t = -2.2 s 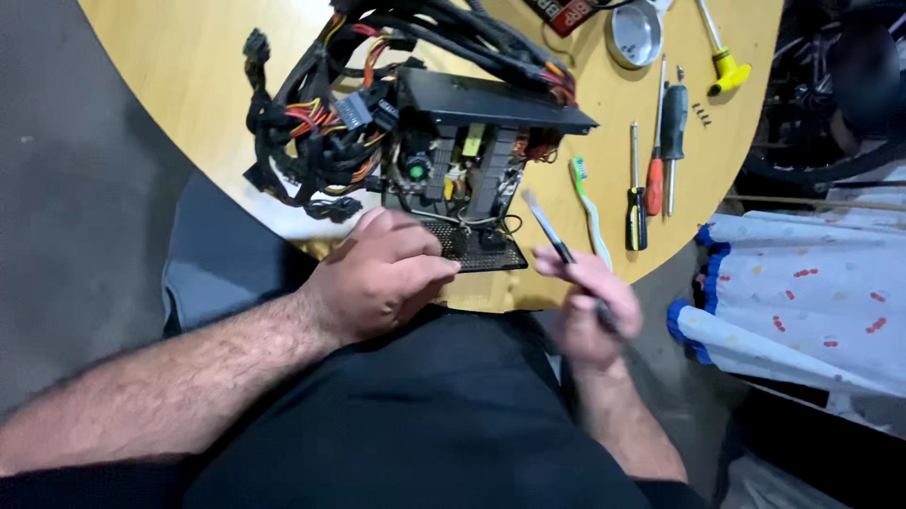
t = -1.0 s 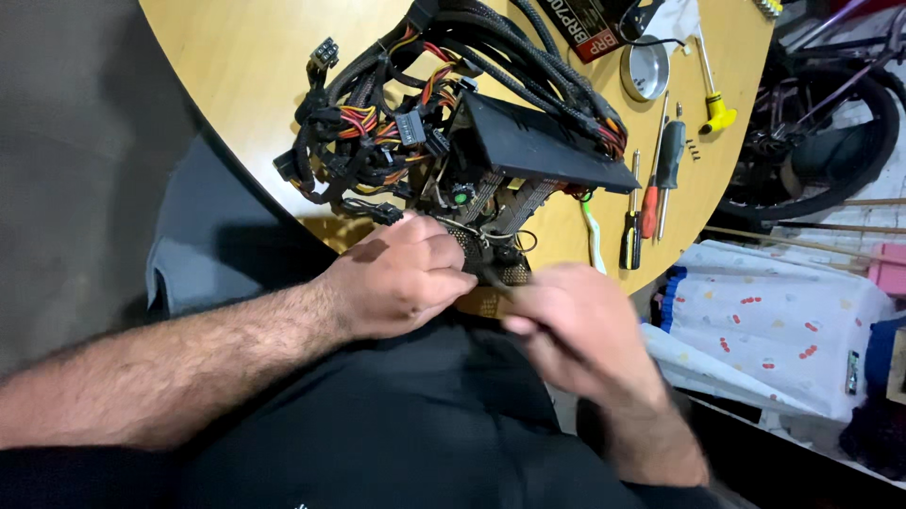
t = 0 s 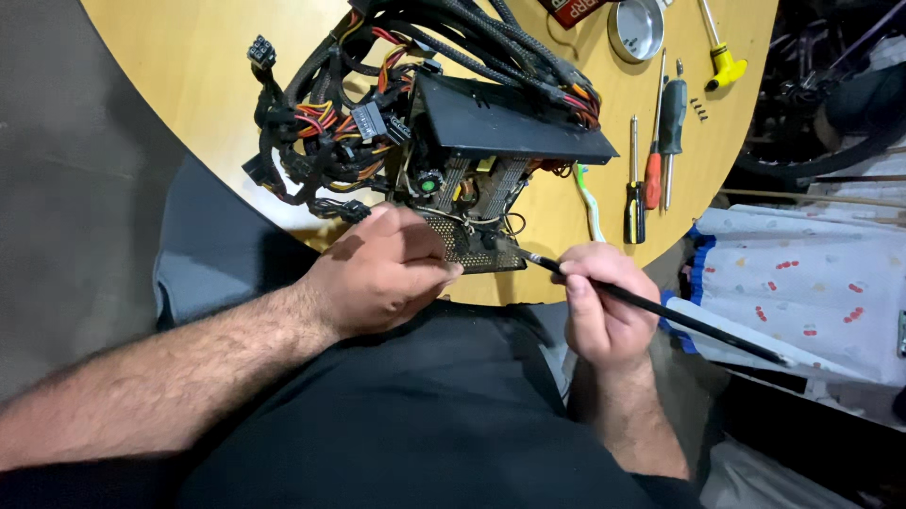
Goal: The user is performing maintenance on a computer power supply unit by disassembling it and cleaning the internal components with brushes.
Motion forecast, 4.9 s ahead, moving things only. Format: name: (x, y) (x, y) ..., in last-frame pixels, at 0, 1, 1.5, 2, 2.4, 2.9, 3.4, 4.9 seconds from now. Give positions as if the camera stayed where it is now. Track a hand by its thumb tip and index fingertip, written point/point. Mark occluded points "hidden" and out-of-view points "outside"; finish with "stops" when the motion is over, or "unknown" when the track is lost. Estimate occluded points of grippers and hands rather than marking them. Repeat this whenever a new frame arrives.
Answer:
long black paintbrush: (644, 304) (680, 292) (652, 340) (654, 348) (636, 320) (647, 295) (586, 326) (680, 317)
right hand: (573, 274)/(559, 269) (599, 261)/(581, 260) (572, 311)/(552, 305) (598, 316)/(578, 294) (564, 289)/(544, 287) (581, 268)/(557, 278) (507, 305)/(501, 296) (663, 304)/(633, 295)

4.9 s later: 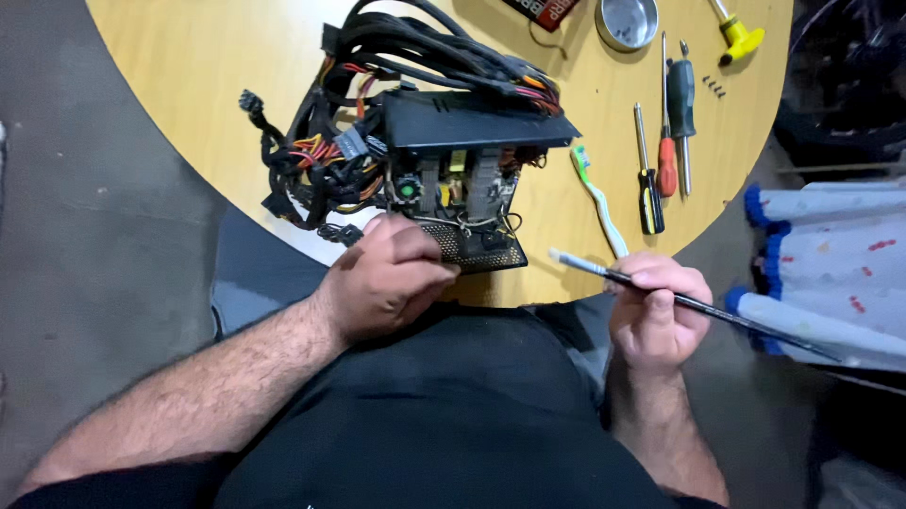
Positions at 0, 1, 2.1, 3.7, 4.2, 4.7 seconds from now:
open power supply unit: (456, 178) (468, 151) (481, 163) (431, 160) (439, 156) (426, 165)
long black paintbrush: (687, 303) (657, 282) (662, 288) (602, 267) (641, 257) (527, 212)
bundle of power cables: (326, 146) (347, 108) (365, 104) (286, 62) (310, 60) (302, 56)
left hand: (451, 282)/(445, 280) (450, 247)/(457, 243) (478, 248)/(469, 246) (389, 217)/(381, 216) (403, 202)/(398, 219) (399, 233)/(393, 232)
right hand: (665, 291)/(637, 285) (651, 278)/(614, 260) (657, 287)/(616, 264) (597, 279)/(595, 267) (600, 260)/(588, 241) (491, 214)/(482, 217)

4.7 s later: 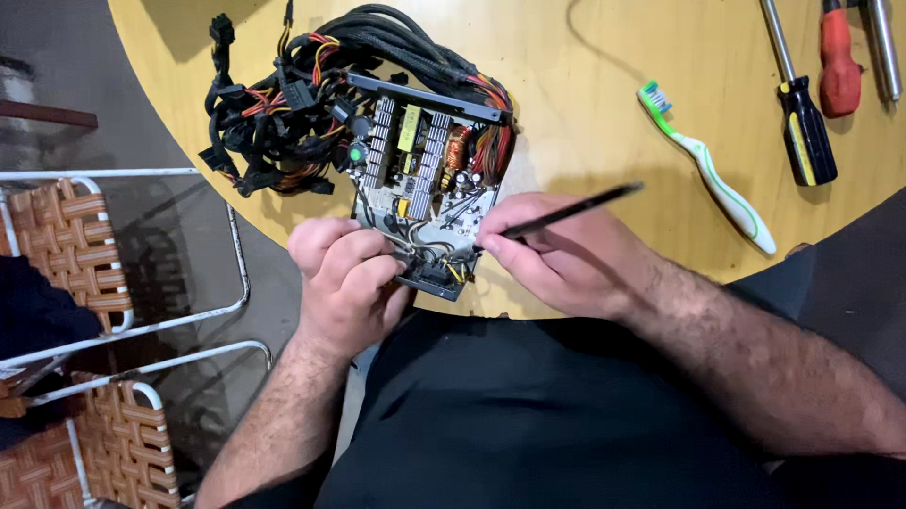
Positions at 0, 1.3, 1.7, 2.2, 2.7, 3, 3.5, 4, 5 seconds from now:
open power supply unit: (425, 184) (400, 198) (385, 204) (384, 209) (388, 218) (382, 220) (393, 226) (387, 226) (398, 232)
long black paintbrush: (545, 221) (645, 302) (625, 318) (558, 404) (497, 378) (543, 384) (549, 335) (557, 236) (525, 306)
bundle of power cables: (283, 113) (274, 120) (255, 125) (256, 121) (262, 123) (257, 123) (264, 126) (265, 121) (298, 130)
left hand: (410, 266)/(399, 269) (386, 293)/(328, 265) (366, 308)/(312, 264) (353, 318)/(299, 259) (354, 321)/(301, 262) (353, 321)/(301, 263) (365, 324)/(308, 268) (358, 327)/(305, 269) (393, 362)/(324, 280)
right hand: (492, 235)/(485, 238) (560, 311)/(532, 291) (578, 326)/(545, 295) (449, 384)/(423, 361) (389, 359)/(367, 351) (403, 356)/(388, 350) (441, 339)/(440, 329) (436, 270)/(437, 271) (451, 312)/(435, 305)

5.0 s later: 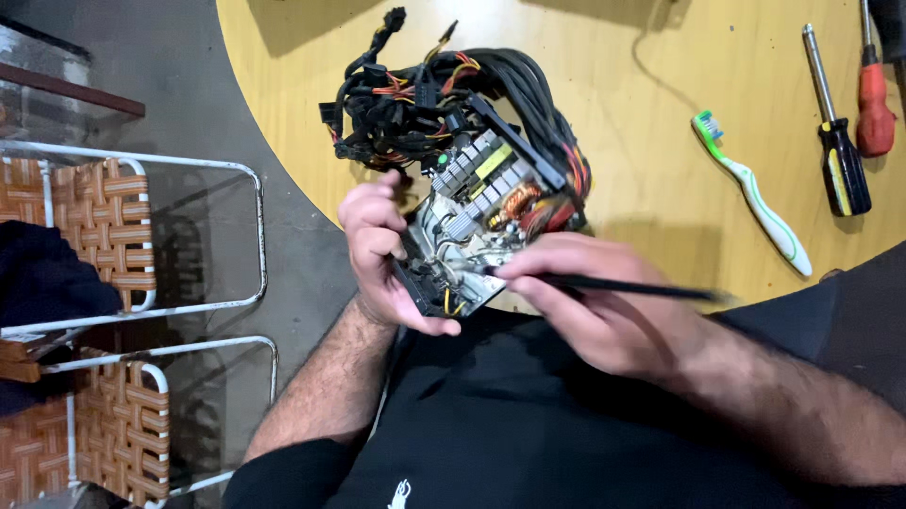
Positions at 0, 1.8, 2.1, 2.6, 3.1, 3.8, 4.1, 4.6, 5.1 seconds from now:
open power supply unit: (474, 212) (392, 124) (436, 179) (483, 221) (483, 223) (551, 176) (574, 165) (575, 169) (589, 200)
long black paintbrush: (595, 283) hidden (756, 184) (719, 210) (668, 229) (741, 214) (629, 276) (647, 312) (683, 320)
bundle of power cables: (403, 110) (401, 60) (418, 68) (420, 80) (448, 94) (438, 90) (444, 91) (440, 83) outside
left hand: (456, 332)/(401, 250) (271, 245)/(303, 195) (381, 284)/(342, 223) (481, 323)/(422, 265) (459, 328)/(388, 269) (601, 269)/(512, 244) (618, 290)/(524, 222) (503, 232)/(478, 145) (490, 124)/(459, 31)

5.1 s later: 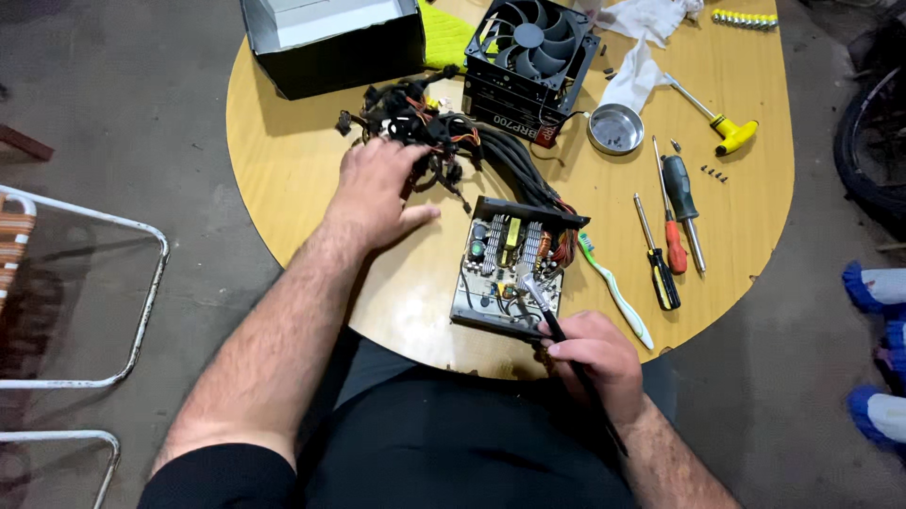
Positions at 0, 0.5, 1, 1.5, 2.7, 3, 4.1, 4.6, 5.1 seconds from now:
open power supply unit: (512, 269) (519, 273) (520, 269) (520, 269) (507, 271) (507, 272) (519, 278) (528, 280) (528, 280)
long black paintbrush: (573, 361) (587, 362) (639, 344) (630, 352) (655, 273) (637, 274) (568, 314) (604, 318) (498, 228)
bundle of power cables: (413, 130) (404, 136) (402, 184) (396, 173) stops
left hand: (442, 214)/(428, 151) (399, 183)/(391, 148) (471, 284)/(447, 198) (482, 341)/(464, 225) (486, 346)/(467, 217) (481, 349)/(466, 214) (484, 364)/(462, 217) (439, 266)/(409, 212) (373, 246)/(356, 218)
right hand: (553, 350)/(552, 353) (564, 353)/(568, 354) (623, 343)/(610, 329) (615, 357)/(601, 334) (580, 262)/(569, 273) (563, 259)/(556, 268) (518, 352)/(520, 330) (569, 322)/(557, 293) (453, 238)/(455, 244)

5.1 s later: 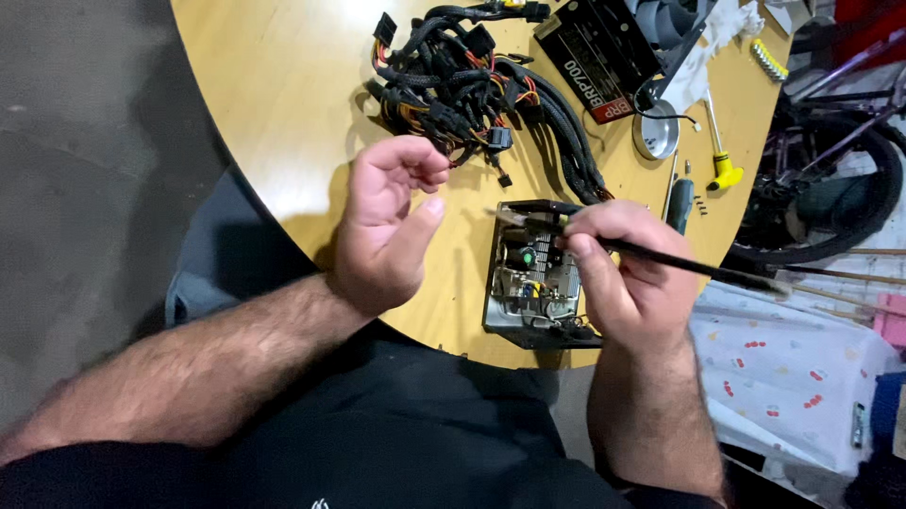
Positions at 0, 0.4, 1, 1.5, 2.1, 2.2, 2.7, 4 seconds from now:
long black paintbrush: (637, 252) (626, 243) (717, 439) (726, 454) (721, 446) (723, 433) (724, 412) (705, 314)
left hand: (437, 200)/(425, 150) (398, 282)/(460, 292) (275, 179)/(339, 172) (54, 45)/outside outside (103, 80)/outside (539, 366)/(560, 206) (517, 360)/(544, 203)
right hand: (564, 236)/(552, 238) (564, 231)/(536, 225) (704, 444)/(661, 405) (748, 487)/(704, 437) (721, 475)/(707, 425) (721, 457)/(696, 408) (708, 399)/(689, 378) (673, 294)/(649, 298)

